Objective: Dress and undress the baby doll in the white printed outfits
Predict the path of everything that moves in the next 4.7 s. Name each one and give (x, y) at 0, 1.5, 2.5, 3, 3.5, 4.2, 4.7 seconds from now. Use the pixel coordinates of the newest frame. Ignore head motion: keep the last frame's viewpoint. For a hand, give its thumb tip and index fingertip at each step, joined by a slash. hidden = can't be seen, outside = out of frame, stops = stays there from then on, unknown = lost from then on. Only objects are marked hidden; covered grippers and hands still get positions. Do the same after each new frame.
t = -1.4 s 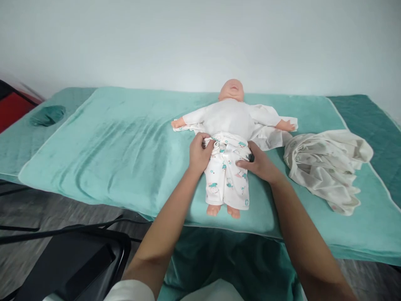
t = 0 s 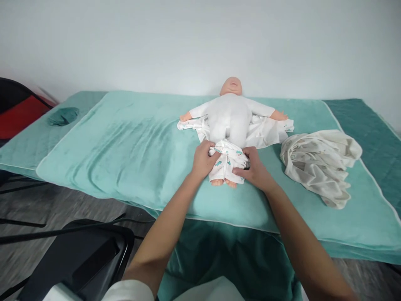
baby doll: (229, 115) (229, 115) (229, 115) (229, 115) (228, 120) (163, 106) (154, 108)
white pants with teal print: (227, 161) (230, 179) (204, 203) (186, 168) (189, 173) stops
left hand: (218, 151)/(215, 150) (214, 189)/(214, 176) (144, 227)/(126, 185) (158, 129)/(152, 124) (221, 123)/(224, 126) (152, 107)/(160, 115) (136, 111)/(134, 113)
right hand: (234, 170)/(242, 156) (228, 198)/(230, 189) unknown

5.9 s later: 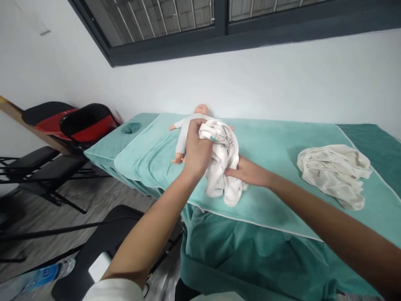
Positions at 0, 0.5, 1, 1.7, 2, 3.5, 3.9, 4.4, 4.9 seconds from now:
white pants with teal print: (221, 159) (179, 204) (143, 227) (136, 242) (138, 240) (163, 221) stops
white baby shirt with teal print: (226, 177) (187, 217) (152, 226) (156, 231) (157, 238) hidden hidden hidden hidden
white baby shirt with pale green print: (335, 180) (335, 180) (335, 180) (335, 180) (335, 180) (332, 177) (299, 176) (280, 173) (265, 165)
white pants with pale green print: (329, 161) (329, 161) (329, 161) (329, 161) (329, 161) (320, 159) (297, 161) (295, 157) (360, 174)
left hand: (208, 132)/(205, 124) (173, 193)/(167, 186) (138, 230)/(140, 220) (144, 239)/(147, 226) (152, 247)/(152, 233) (240, 255)/(239, 263) (280, 161)/(278, 157) (268, 148)/(265, 151) (245, 146)/(245, 147)
right hand: (224, 171)/(221, 163) (190, 203)/(174, 196) (212, 202)/(206, 198) (248, 227)/(238, 221) (263, 243)/(253, 236) (297, 169)/(295, 170) (279, 170)/(274, 168) (297, 161)/(298, 159) (361, 172)/(365, 165)

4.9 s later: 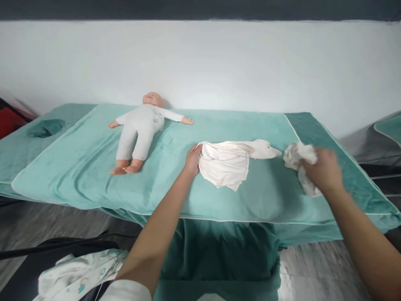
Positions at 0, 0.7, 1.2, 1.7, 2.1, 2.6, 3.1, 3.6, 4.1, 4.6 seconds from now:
white baby shirt with pale green print: (227, 163) (223, 157) (222, 135) (229, 161) (222, 163) (220, 154) (220, 149) (220, 146) (219, 142) (219, 143)
white pants with pale green print: (302, 163) (308, 175) stops
left hand: (204, 145)/(205, 146) (217, 124)/(216, 128) (176, 116)/(190, 106) (187, 136)/(185, 139) (209, 149)/(211, 145) (208, 139)/(202, 130) (209, 132)/(204, 124) (208, 133)/(201, 127) (208, 128)/(202, 122) (213, 148)/(209, 140)
right hand: (302, 163)/(305, 155) (231, 139)/(240, 137) (263, 120)/(254, 112) (268, 133)/(268, 132) (226, 150)/(221, 146) (228, 142)/(235, 131) (228, 135)/(235, 127) (227, 132)/(233, 124) (227, 130)/(232, 122) (226, 132)/(229, 127)

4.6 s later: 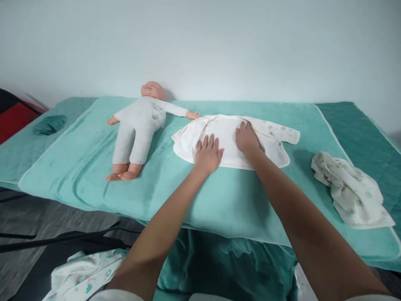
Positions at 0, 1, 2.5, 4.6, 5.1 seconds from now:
baby doll: (142, 115) (142, 115) (142, 115) (233, 131) (237, 127)
white pants with teal print: (85, 274) (85, 274) outside (73, 278) (73, 278)
white baby shirt with pale green print: (229, 142) (217, 143) (180, 147) (180, 147) (181, 142)
left hand: (222, 149)/(218, 139) (172, 139)/(173, 131) (57, 280)/(61, 278) (217, 136)/(223, 138) (210, 136)/(213, 135)
right hand: (239, 129)/(242, 122) (208, 151)/(207, 140) (210, 156)/(208, 147) (237, 103)/(250, 97) (197, 129)/(199, 123)

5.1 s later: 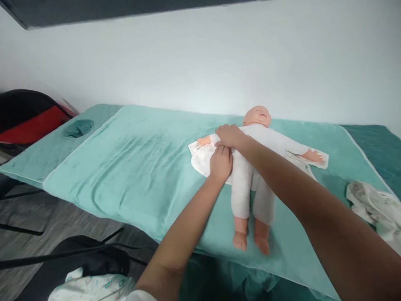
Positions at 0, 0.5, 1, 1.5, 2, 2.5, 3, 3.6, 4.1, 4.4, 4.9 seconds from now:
baby doll: (258, 144) (265, 149) (266, 148) (260, 154) (263, 149) (247, 148) (250, 144) (246, 149) (246, 147) (244, 148) (243, 148)
white baby shirt with pale green print: (210, 161) (226, 163) (223, 164) (226, 162) (235, 164) (242, 148) (288, 151) (243, 153) (238, 151) (234, 151) (253, 153)
left hand: (230, 152)/(233, 150) (216, 140)/(217, 142) (209, 138)/(209, 140) (212, 142)/(209, 140) (223, 142)/(222, 144) (243, 120)/(241, 125) (269, 151)/(271, 153) (211, 158)/(210, 157) (192, 151)/(191, 141) (185, 149)/(187, 141) (191, 150)/(194, 139)
right hand: (216, 142)/(218, 137) (220, 140)/(222, 133) (222, 144)/(229, 140) (265, 128)/(266, 120) (285, 140)/(286, 138) (264, 147)/(266, 135) (264, 148)/(266, 137) (264, 147)/(266, 138) (264, 148)/(266, 138) (264, 147)/(265, 138) (304, 139)/(301, 140)

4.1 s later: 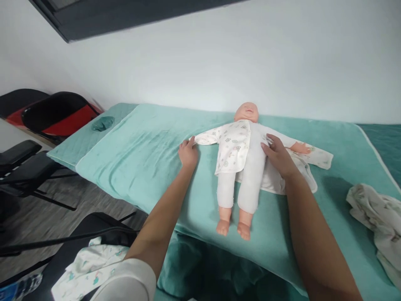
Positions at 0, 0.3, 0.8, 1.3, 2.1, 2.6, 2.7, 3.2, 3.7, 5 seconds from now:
white baby shirt with pale green print: (234, 147) (231, 147) (234, 148) (266, 163) (268, 170) (274, 166) (275, 164) (264, 157) (254, 154) (247, 149)
left hand: (193, 146)/(193, 137) (186, 144)/(190, 137) (191, 145)/(195, 135) (248, 124)/(252, 121) (278, 137)/(284, 132) (271, 137)/(274, 138) (272, 138)/(272, 139) (268, 130)/(269, 127) (262, 130)/(267, 126) (248, 147)/(250, 137)
right hand: (259, 145)/(264, 136) (259, 145)/(264, 136) (303, 138)/(301, 139) (320, 141)/(315, 141) (273, 155)/(278, 149) (324, 134)/(316, 142) (326, 132)/(315, 140) (285, 144)/(281, 135) (255, 157)/(252, 145) (306, 151)/(317, 155)

